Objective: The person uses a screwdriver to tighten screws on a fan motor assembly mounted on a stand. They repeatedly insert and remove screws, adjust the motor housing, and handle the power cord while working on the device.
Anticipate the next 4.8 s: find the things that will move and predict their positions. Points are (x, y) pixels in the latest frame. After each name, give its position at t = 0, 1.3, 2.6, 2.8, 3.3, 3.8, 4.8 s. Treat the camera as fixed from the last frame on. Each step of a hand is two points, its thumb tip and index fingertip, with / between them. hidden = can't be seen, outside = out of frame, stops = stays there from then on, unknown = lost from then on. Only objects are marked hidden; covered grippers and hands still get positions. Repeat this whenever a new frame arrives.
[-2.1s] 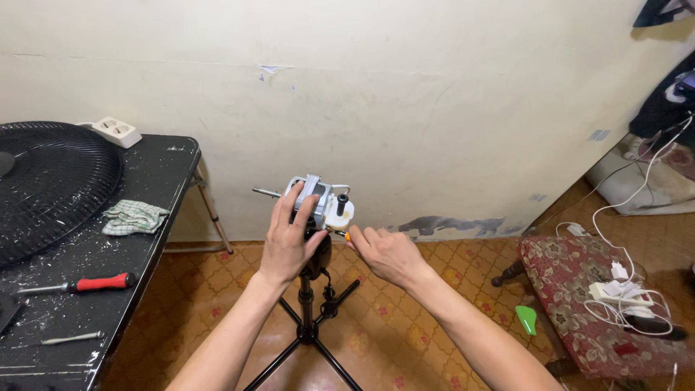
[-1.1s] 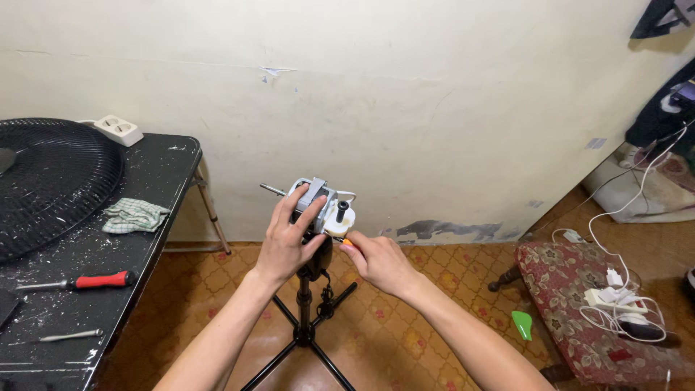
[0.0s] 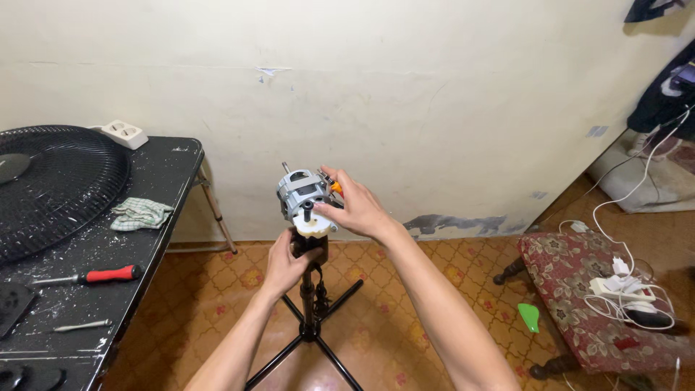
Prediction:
small red and orange screwdriver: (337, 188) (336, 169) (276, 239) (242, 236) (149, 247) (86, 283) (83, 296)
silver fan motor assembly on black stand: (305, 198) (312, 180) (292, 194) stops
left hand: (317, 250)/(304, 229) (322, 240)/(307, 209) (247, 239)/(238, 231) (242, 258)/(232, 240) (87, 306)/(81, 291) outside outside
right hand: (314, 207)/(324, 167) (298, 187)/(339, 167) (283, 225)/(279, 219) (242, 237)/(249, 229) (145, 239)/(146, 232) (97, 288)/(95, 277) (105, 291)/(105, 283)

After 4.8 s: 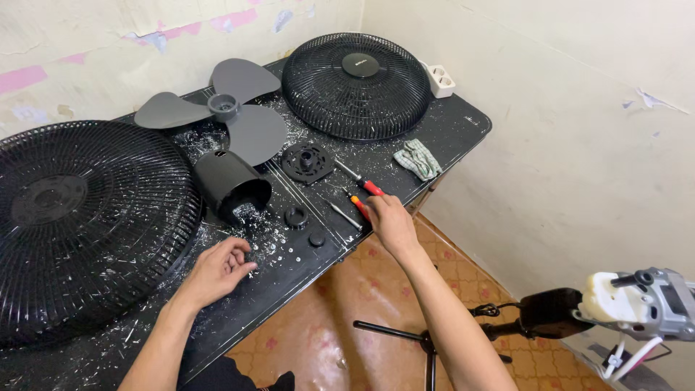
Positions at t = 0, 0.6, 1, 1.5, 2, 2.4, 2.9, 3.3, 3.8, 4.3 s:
silver fan motor assembly on black stand: (649, 303) (649, 303) (649, 303) (649, 303) (649, 303) (649, 303) (649, 303) (649, 303) (649, 303) (628, 309)
small silver screw: hidden hidden (307, 242) (454, 265) (508, 304) (560, 342) (585, 346) (582, 359) (581, 365) (519, 331)
left hand: (255, 267)/(251, 249) (253, 245)/(252, 239) (297, 242)/(302, 234) (442, 261)/(449, 265) (532, 287)/(584, 312) (542, 275)/(621, 294) (549, 271)/(661, 301) (550, 279)/(664, 318) (576, 344)/(604, 344) (511, 329)/(514, 326)
right hand: (366, 210)/(369, 203) (384, 215)/(385, 209) (405, 247)/(404, 235) (486, 299)/(500, 275) (573, 352)/(577, 339) (585, 370)/(595, 347) outside outside/(598, 376) (591, 379)/(601, 372) (586, 372)/(596, 360)

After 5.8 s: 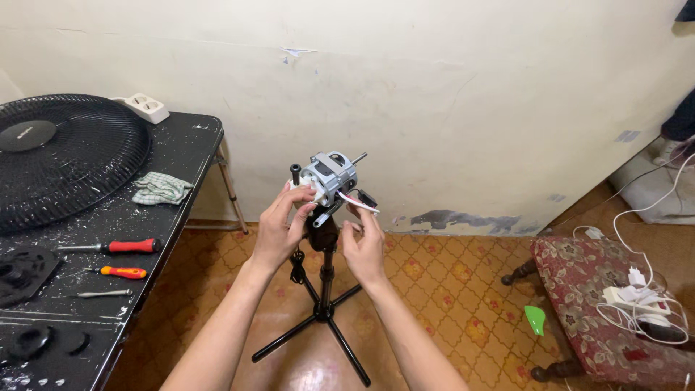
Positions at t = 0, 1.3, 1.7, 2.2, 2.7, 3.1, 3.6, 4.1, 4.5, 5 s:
left hand: (311, 204)/(308, 198) (299, 208)/(299, 206) (300, 205)/(301, 205) (299, 206)/(300, 206) (304, 207)/(305, 204) (304, 214)/(309, 204) (310, 207)/(316, 203) (312, 209)/(314, 209) (314, 213)/(318, 214) (323, 216)/(324, 218)
right hand: (346, 222)/(352, 195) (322, 237)/(346, 193) (322, 240)/(343, 194) (326, 241)/(342, 197) (327, 244)/(346, 198) (328, 238)/(349, 201) (329, 227)/(339, 201) (330, 222)/(333, 203) (334, 222)/(337, 207) (330, 223)/(344, 209)

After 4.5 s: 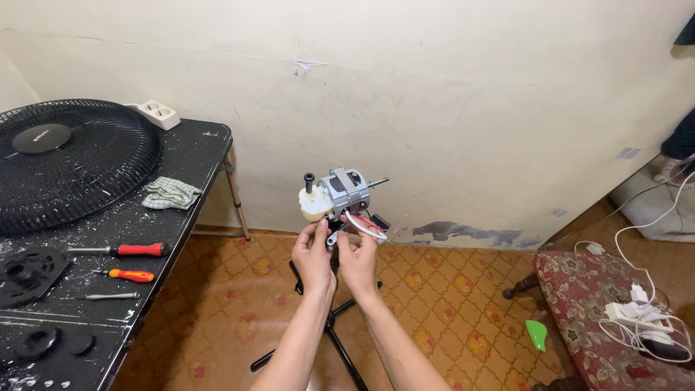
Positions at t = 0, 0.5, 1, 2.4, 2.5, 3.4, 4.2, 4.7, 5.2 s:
small red and orange screwdriver: (125, 275) (125, 275) (125, 275) (125, 275) (125, 275) (97, 237) (276, 251) (292, 238) (291, 240)
left hand: (321, 223)/(324, 223) (329, 225)/(330, 228) (320, 221)/(315, 222) (168, 254)/(166, 246) (135, 264)/(136, 254) (118, 243)/(102, 226) (281, 253)/(270, 252) (293, 238)/(286, 239) (295, 240)/(286, 241)
right hand: (340, 231)/(343, 217) (336, 233)/(351, 219) (326, 230)/(344, 218) (324, 222)/(347, 215) stops

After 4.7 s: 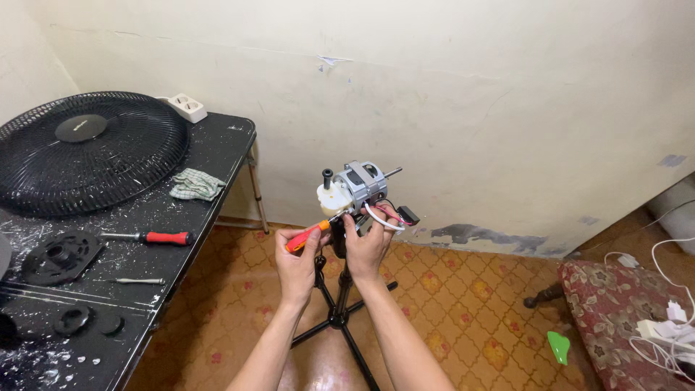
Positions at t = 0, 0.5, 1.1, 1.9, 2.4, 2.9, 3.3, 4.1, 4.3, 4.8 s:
small red and orange screwdriver: (313, 232) (312, 234) (313, 235) (315, 220) (321, 220) (316, 220) (312, 221) (319, 221) stops
left hand: (313, 233)/(306, 233) (315, 235)/(306, 235) (313, 234)/(307, 237) (318, 223)/(312, 215) (323, 224)/(317, 218) (320, 223)/(314, 216) (314, 226)/(308, 220) (311, 227)/(314, 217) stops
right hand: (345, 217)/(365, 211) (344, 218)/(364, 211) (344, 219)/(364, 212) (350, 223)/(364, 208) (373, 253)/(366, 249) (359, 218)/(352, 165) (352, 219)/(349, 168) (351, 216)/(357, 171) stops

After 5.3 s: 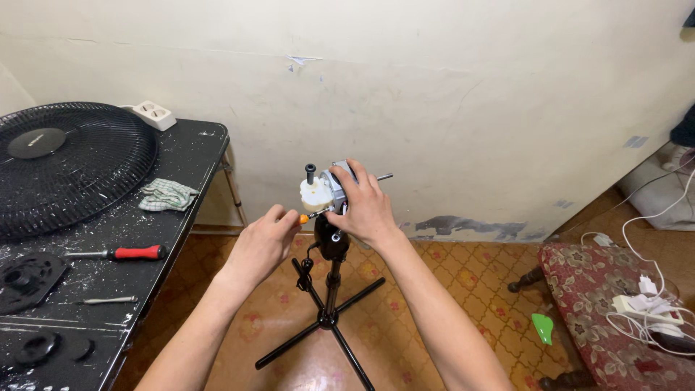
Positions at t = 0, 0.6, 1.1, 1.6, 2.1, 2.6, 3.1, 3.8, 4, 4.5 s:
small red and orange screwdriver: (302, 219) (302, 219) (303, 220) (306, 218) (305, 218) (304, 222) (305, 224) (310, 233) (310, 244) (312, 243)
left hand: (299, 227)/(294, 219) (303, 224)/(293, 222) (303, 222)/(296, 224) (306, 221)/(294, 225) (306, 226)/(297, 219) (306, 227)/(297, 224) (307, 227)/(295, 232) (316, 234)/(311, 238) (312, 231)/(323, 246) (315, 232)/(323, 242)
right hand: (329, 214)/(333, 169) (329, 214)/(333, 169) (331, 215)/(336, 170) (330, 216)/(335, 171) (330, 217)/(335, 172) (329, 218)/(335, 172) (332, 218)/(336, 173) (335, 224)/(336, 178) stops

